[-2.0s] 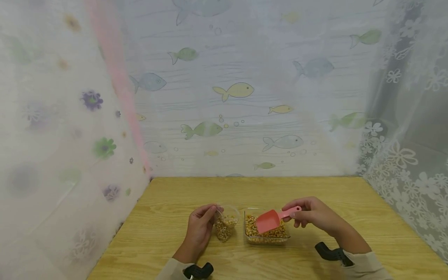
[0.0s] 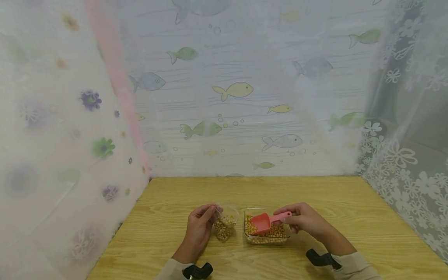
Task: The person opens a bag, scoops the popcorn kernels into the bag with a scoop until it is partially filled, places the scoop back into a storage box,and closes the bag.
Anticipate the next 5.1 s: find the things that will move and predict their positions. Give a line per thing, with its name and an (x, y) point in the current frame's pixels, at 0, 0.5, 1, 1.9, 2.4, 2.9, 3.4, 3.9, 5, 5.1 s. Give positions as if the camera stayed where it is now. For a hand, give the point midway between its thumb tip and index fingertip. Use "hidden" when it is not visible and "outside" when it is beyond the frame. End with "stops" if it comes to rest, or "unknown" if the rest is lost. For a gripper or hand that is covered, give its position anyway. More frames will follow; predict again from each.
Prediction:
red plastic scoop: (267, 222) (267, 223) (266, 220) (268, 215) (267, 208) (259, 203) (250, 201) (245, 202) (250, 198) (256, 199)
right hand: (275, 215) (275, 218) (275, 215) (279, 211) (280, 206) (271, 198) (261, 195) (253, 195) (259, 192) (267, 193)

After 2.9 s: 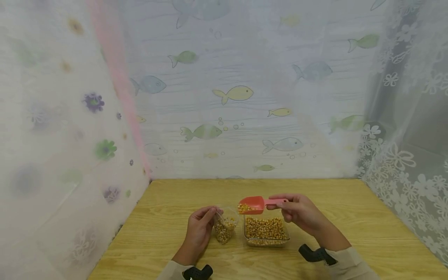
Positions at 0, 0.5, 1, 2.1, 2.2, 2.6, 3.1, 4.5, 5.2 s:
red plastic scoop: (258, 205) (249, 202) (244, 203) (249, 199) (255, 199) (272, 214) (273, 223) stops
left hand: (214, 208) (214, 208) (213, 208) (214, 207) (214, 208) (214, 207) (213, 208) (215, 206) (224, 206)
right hand: (271, 200) (261, 197) (253, 197) (259, 194) (266, 195) (281, 208) (281, 216) (225, 229) (221, 230)

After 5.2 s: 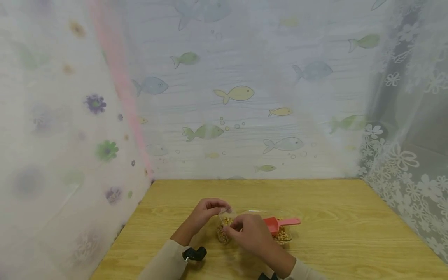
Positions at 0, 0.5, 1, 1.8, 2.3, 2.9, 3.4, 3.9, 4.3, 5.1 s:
left hand: (225, 206) (226, 206) (210, 202) (206, 217) stops
right hand: (223, 231) (227, 226) (234, 213) (219, 216) (209, 215) stops

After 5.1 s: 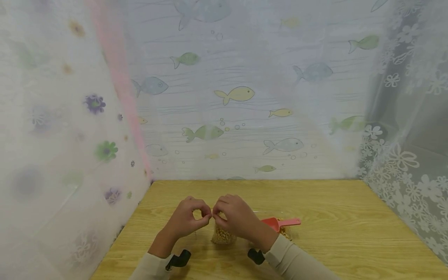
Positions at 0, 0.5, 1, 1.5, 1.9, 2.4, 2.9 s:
right hand: (211, 216) (212, 215) (219, 215) (226, 214) (226, 215) (235, 214) (238, 212)

